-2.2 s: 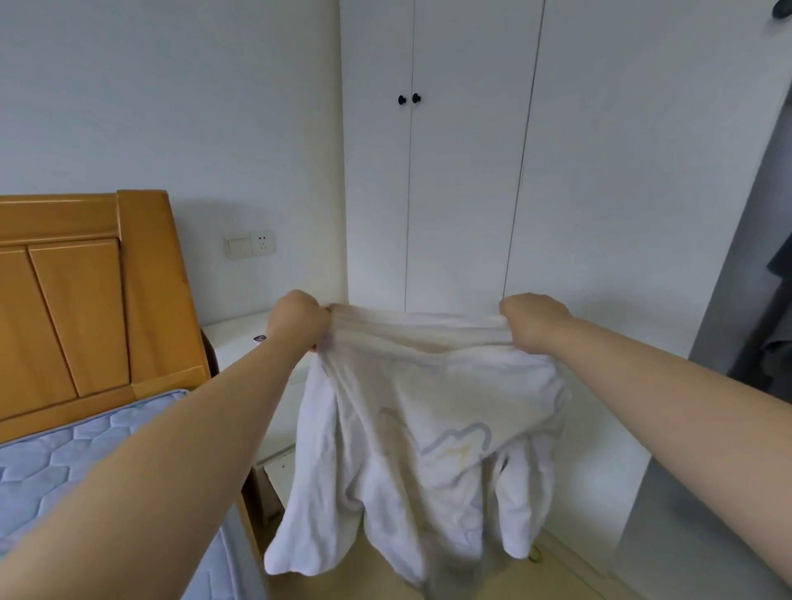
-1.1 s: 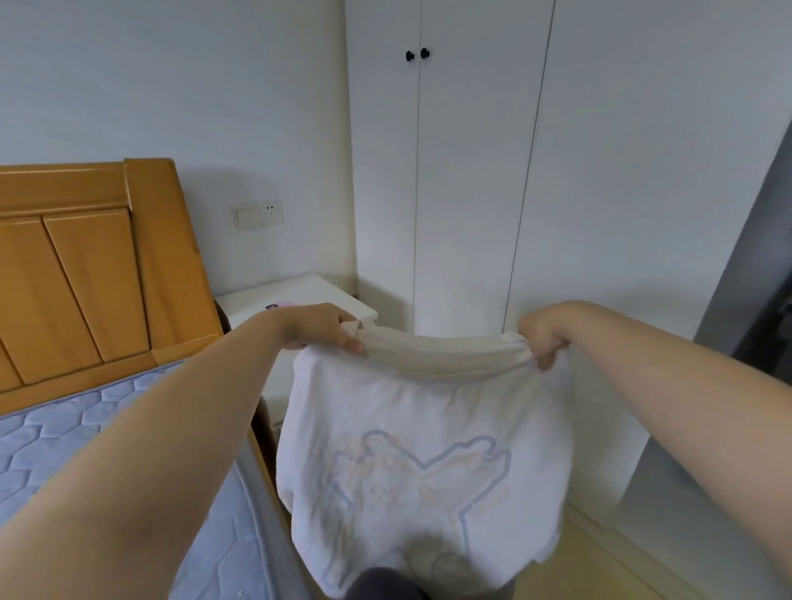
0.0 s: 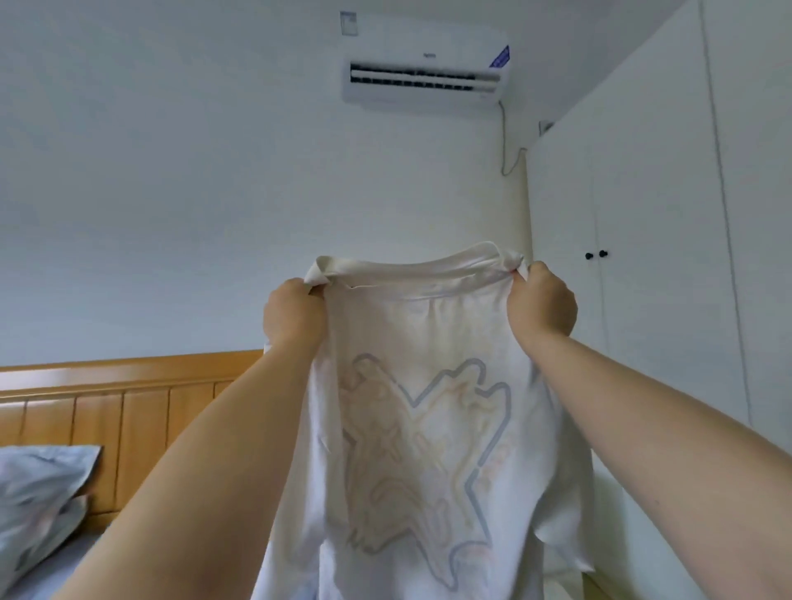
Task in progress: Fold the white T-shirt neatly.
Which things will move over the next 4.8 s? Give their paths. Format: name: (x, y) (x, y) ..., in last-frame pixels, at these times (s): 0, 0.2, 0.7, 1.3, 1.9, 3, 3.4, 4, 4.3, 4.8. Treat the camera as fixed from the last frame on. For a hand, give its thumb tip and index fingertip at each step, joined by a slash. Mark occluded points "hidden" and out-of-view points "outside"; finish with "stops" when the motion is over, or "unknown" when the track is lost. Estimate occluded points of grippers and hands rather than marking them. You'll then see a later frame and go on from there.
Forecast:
white printed T-shirt: (423, 476) (371, 497) outside outside outside outside outside stops
left hand: (308, 288)/(311, 303) (261, 310)/(263, 323) (255, 462)/(246, 478) (310, 481)/(286, 474) outside outside outside outside outside outside
right hand: (526, 271)/(527, 287) (471, 296)/(474, 306) (392, 444)/(397, 446) (347, 494)/(358, 462) outside outside outside outside outside outside

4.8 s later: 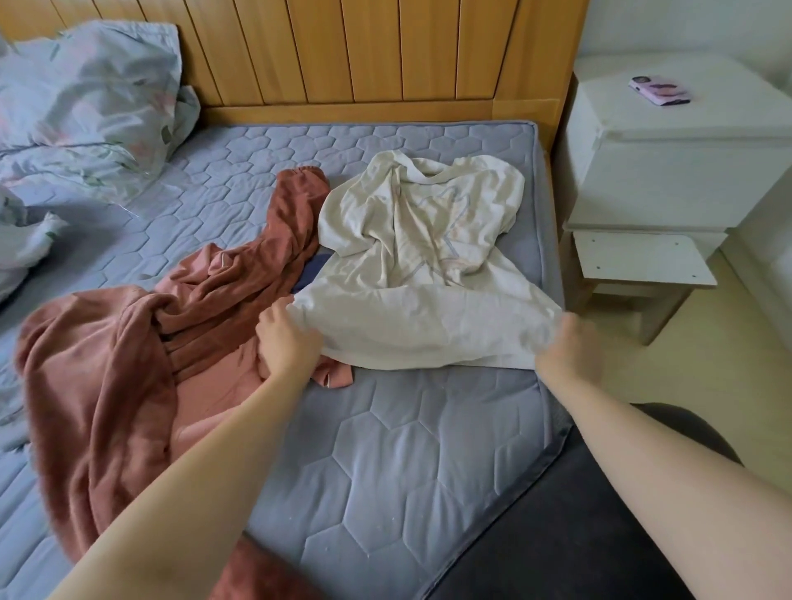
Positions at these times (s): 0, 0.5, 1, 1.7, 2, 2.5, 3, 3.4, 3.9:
white printed T-shirt: (423, 267) (423, 261) (423, 255) (430, 276) (427, 276) (425, 274) (427, 271) (422, 275) (419, 283)
left hand: (305, 321)/(292, 305) (418, 344)/(419, 340) (427, 355)/(436, 332) (398, 375)/(410, 377) (458, 342)/(475, 302) (443, 369)/(473, 348) (331, 329)/(320, 315) (288, 327)/(307, 308) (262, 334)/(280, 327)
right hand: (549, 349)/(565, 323) (509, 352)/(507, 357) (484, 339)/(490, 312) (520, 372)/(517, 383) (529, 365)/(554, 339) (557, 363)/(554, 334) (489, 355)/(477, 350) (487, 368)/(480, 357) (484, 367)/(466, 355)

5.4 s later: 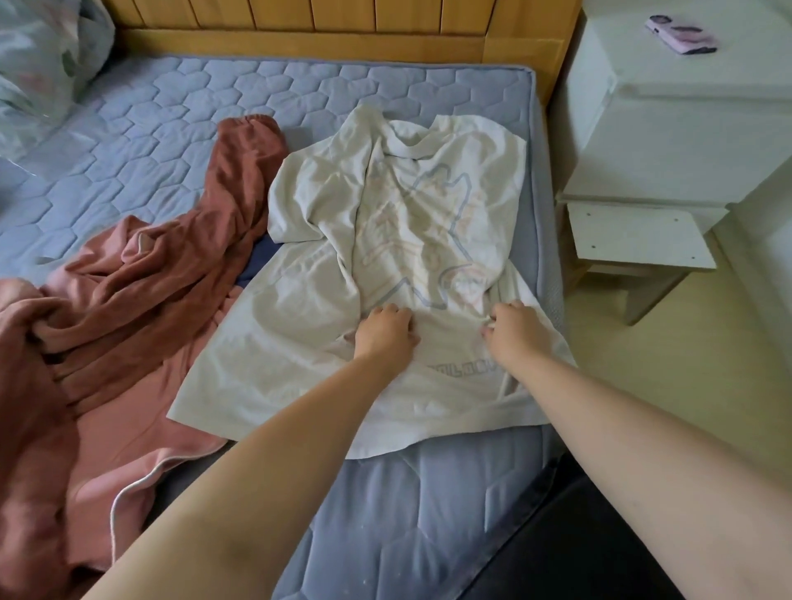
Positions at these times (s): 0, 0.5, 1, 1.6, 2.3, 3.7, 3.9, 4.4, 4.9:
white printed T-shirt: (396, 294) (398, 294) (409, 272) (404, 268) (408, 258) (406, 254) (405, 258) (407, 260) (414, 255)
left hand: (413, 330)/(407, 327) (410, 270)/(411, 266) (408, 214)/(407, 221) (430, 222)/(414, 205) (432, 224)/(416, 207) (428, 226)/(414, 213) (427, 226)/(413, 213) (491, 170)/(488, 135) (425, 149)/(432, 155)
right hand: (486, 319)/(494, 320) (506, 280)/(517, 273) (551, 261)/(556, 269) (490, 190)/(492, 199) (544, 192)/(538, 192) (473, 198)/(484, 180) (485, 220)/(517, 198) (493, 227)/(506, 219) (524, 221)/(518, 210)

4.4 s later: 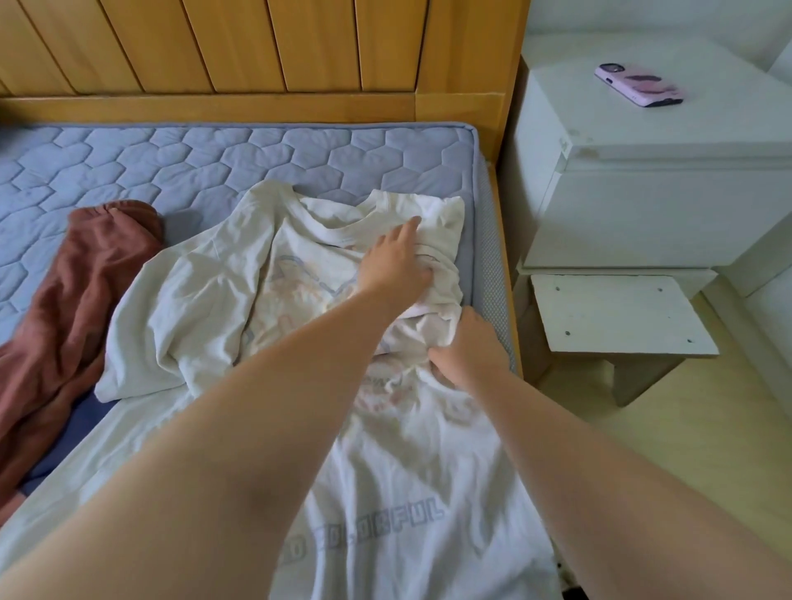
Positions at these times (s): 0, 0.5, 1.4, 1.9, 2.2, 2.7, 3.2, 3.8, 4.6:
white printed T-shirt: (316, 396) (326, 386) (328, 384) (325, 398) (316, 413) (292, 475) (301, 521) (279, 563) outside
left hand: (422, 266)/(415, 220) (335, 240)/(345, 249) (385, 291)/(372, 296) (382, 312)/(380, 314) (388, 353)/(355, 312) outside/(478, 518) outside outside outside
right hand: (432, 339)/(450, 323) (473, 329)/(464, 313) (460, 314)/(467, 320) (479, 330)/(495, 330) (486, 364)/(511, 398) (561, 548)/(563, 557) outside outside outside

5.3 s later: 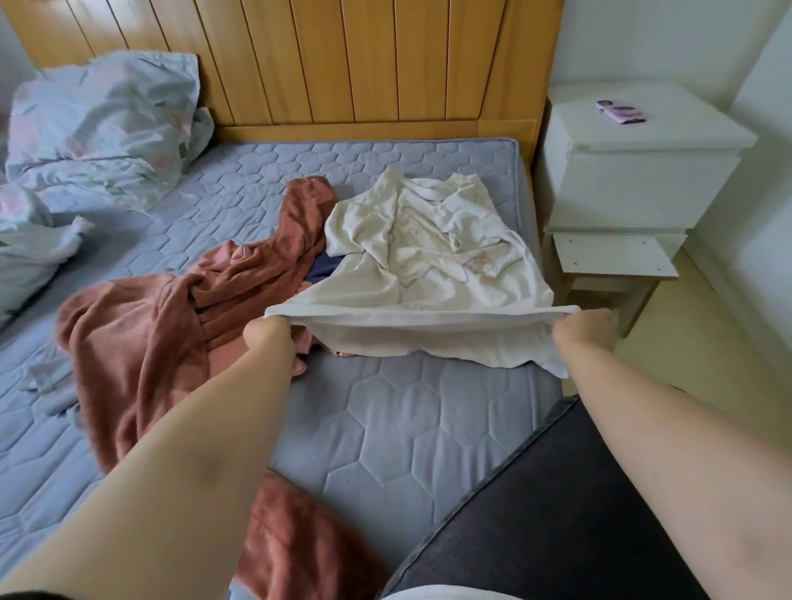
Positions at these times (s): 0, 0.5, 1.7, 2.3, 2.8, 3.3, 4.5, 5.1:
white printed T-shirt: (427, 270) (432, 268) (417, 290) (409, 271) (416, 250) (425, 259) (427, 243) (432, 247)
left hand: (290, 318)/(291, 320) (248, 325)/(275, 347) (427, 275)/(405, 264) (429, 275)/(405, 267) (443, 239)/(440, 242) (498, 226)/(492, 236) (474, 238)/(464, 236) (526, 245)/(526, 241)
right hand: (573, 323)/(595, 320) (633, 314)/(646, 309) (474, 271)/(477, 277) (456, 263)/(449, 247) (467, 200)/(451, 198) (475, 199)/(476, 198) (457, 184)/(458, 191) (490, 192)/(507, 181)

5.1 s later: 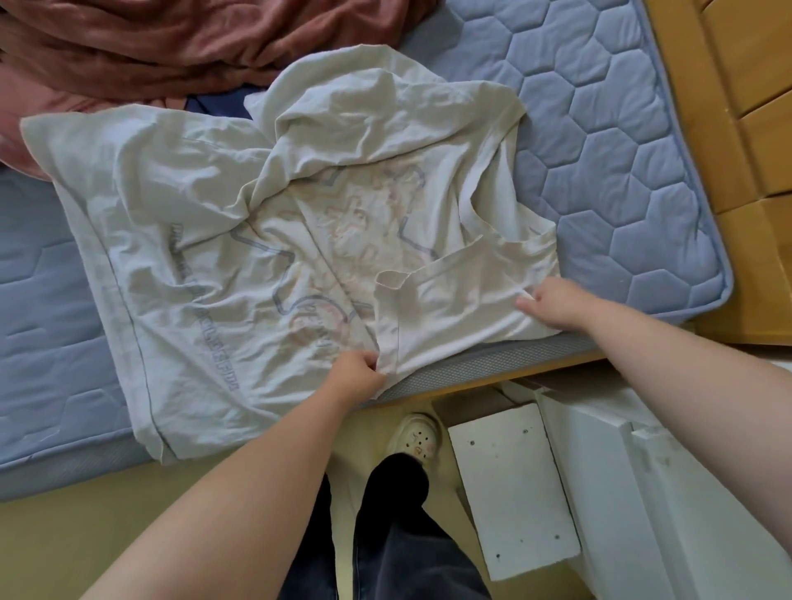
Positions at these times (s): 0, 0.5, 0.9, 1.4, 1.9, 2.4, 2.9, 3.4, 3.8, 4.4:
white printed T-shirt: (303, 247) (307, 252) (304, 246) (306, 242) (306, 240) (308, 242) (310, 242) (302, 252) (244, 268) (222, 281)
left hand: (385, 380)/(385, 380) (394, 332)/(390, 341) (402, 288)/(405, 290) (387, 321)/(395, 315) (389, 311)/(378, 316) (367, 295)/(364, 285) (285, 333)/(295, 323) (158, 381)/(146, 382) (112, 428)/(112, 411) (99, 372)/(111, 365)
right hand: (512, 293)/(540, 317) (512, 288)/(503, 291) (481, 271)/(441, 262) (491, 300)/(472, 305) (493, 293)/(510, 294) (469, 220)/(491, 241) (400, 302)/(392, 274) (225, 388)/(241, 358) (177, 386)/(185, 385) (164, 457)/(153, 458)

